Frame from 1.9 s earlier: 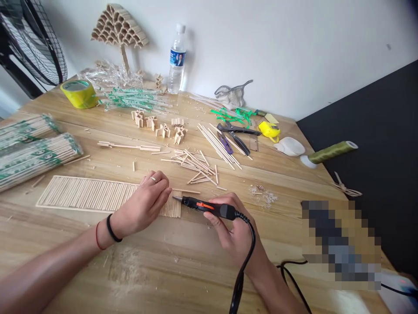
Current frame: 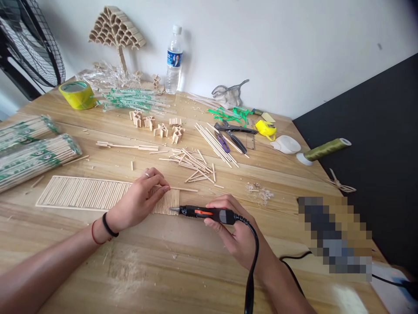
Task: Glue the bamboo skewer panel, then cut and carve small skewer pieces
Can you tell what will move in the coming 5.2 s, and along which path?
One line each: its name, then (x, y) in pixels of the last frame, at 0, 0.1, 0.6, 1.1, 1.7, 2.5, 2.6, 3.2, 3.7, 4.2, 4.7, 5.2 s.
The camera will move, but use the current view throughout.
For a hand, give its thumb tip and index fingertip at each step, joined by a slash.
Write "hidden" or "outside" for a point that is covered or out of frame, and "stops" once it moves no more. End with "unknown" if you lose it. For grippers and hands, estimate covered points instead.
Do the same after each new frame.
black hot glue gun with orange trigger: (203, 213) (203, 212) (211, 200) (235, 178) (252, 167) (248, 169) (246, 171) (249, 187) (226, 201) (218, 202) (227, 201) (225, 216)
left hand: (167, 186)/(166, 193) (167, 185)/(166, 193) (166, 185)/(165, 191) (168, 180)/(161, 183) (171, 147)/(158, 162) (179, 197)/(183, 199) (191, 215)/(191, 216) (181, 208)/(181, 189) (175, 216)/(178, 193) (179, 221)/(182, 198) stops
right hand: (208, 216)/(207, 213) (208, 216)/(207, 213) (216, 205)/(215, 198) (232, 197)/(229, 180) (256, 183)/(243, 173) (246, 188)/(249, 186) (243, 191)/(257, 191) (239, 196)/(234, 192) (220, 207)/(210, 204) (213, 209)/(203, 207) (219, 207)/(209, 210) (217, 227)/(219, 225)

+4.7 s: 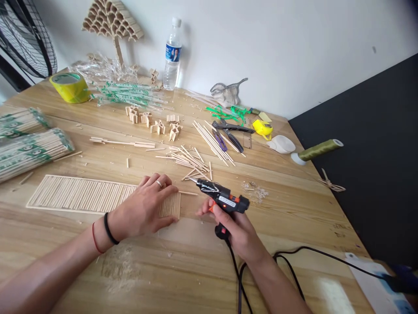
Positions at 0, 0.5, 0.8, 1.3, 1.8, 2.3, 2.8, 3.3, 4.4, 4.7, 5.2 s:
black hot glue gun with orange trigger: (223, 200) (221, 215) (217, 218) (214, 223) (214, 222) (213, 220) (213, 221) (213, 220) (211, 216) (211, 215) (210, 212)
right hand: (215, 206)/(205, 208) (213, 226)/(215, 224) (208, 229)/(212, 232) (203, 232)/(207, 234) (203, 230)/(202, 229) (203, 227)/(204, 230) (204, 228)/(211, 233) (203, 226)/(212, 232) (201, 219)/(208, 226) (201, 218)/(204, 223) (201, 218)/(214, 225)

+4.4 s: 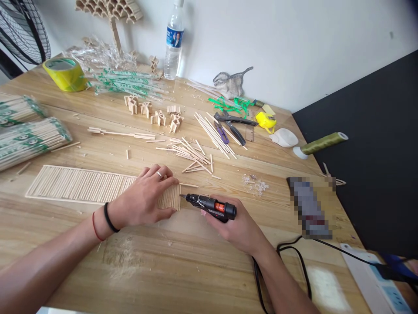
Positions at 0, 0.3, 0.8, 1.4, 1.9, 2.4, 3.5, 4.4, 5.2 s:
right hand: (201, 210)/(208, 217) (202, 209)/(204, 214) (201, 209)/(214, 215) (204, 205)/(214, 213) (203, 206)/(214, 213) (201, 207)/(208, 214) (198, 204)/(208, 214) (198, 202)/(211, 213) (202, 211)/(200, 209)

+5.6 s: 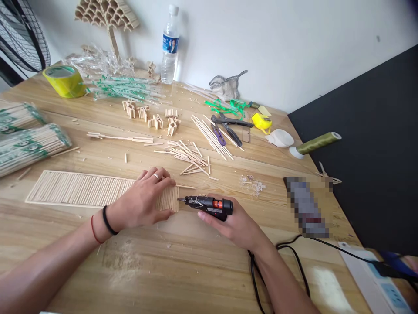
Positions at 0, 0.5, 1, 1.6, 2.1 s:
black hot glue gun with orange trigger: (209, 206) (210, 203) (219, 195) (206, 202) (207, 202)
left hand: (172, 209)/(176, 188) (172, 209)/(176, 188) (168, 215)/(174, 174) (134, 180)/(139, 179) (139, 188)/(141, 185)
right hand: (199, 212)/(202, 215) (201, 209)/(210, 211) (214, 204)/(210, 208) (209, 225)/(221, 213) (207, 225)/(216, 215)

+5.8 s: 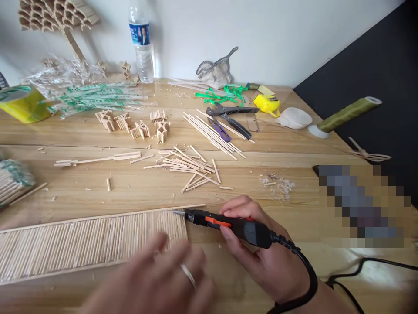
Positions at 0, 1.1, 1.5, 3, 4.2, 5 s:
black hot glue gun with orange trigger: (223, 224) (223, 228) (223, 235) (222, 237) (228, 221) (231, 231)
left hand: (185, 294)/(197, 280) (158, 248)/(161, 216) stops
right hand: (224, 224)/(226, 225) (224, 231)/(229, 231) (226, 240)/(233, 237) (223, 237)/(223, 235) (227, 220)/(229, 217) (230, 230)/(230, 230)

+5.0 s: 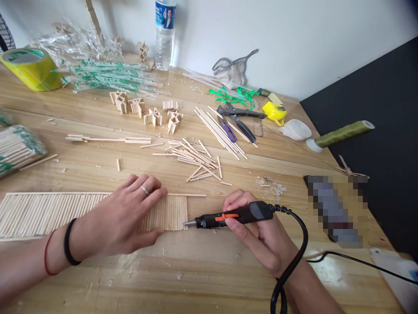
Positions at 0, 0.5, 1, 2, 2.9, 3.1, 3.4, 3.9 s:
black hot glue gun with orange trigger: (230, 217) (230, 214) (224, 216) (223, 209) (223, 216) (223, 216) (225, 218) (224, 221)
right hand: (230, 216)/(229, 216) (229, 213)/(230, 211) (221, 215)/(222, 212) (218, 209)/(222, 205) (218, 216)/(222, 215) (219, 217)/(223, 216) (218, 220)/(222, 218) (222, 222)/(223, 219)

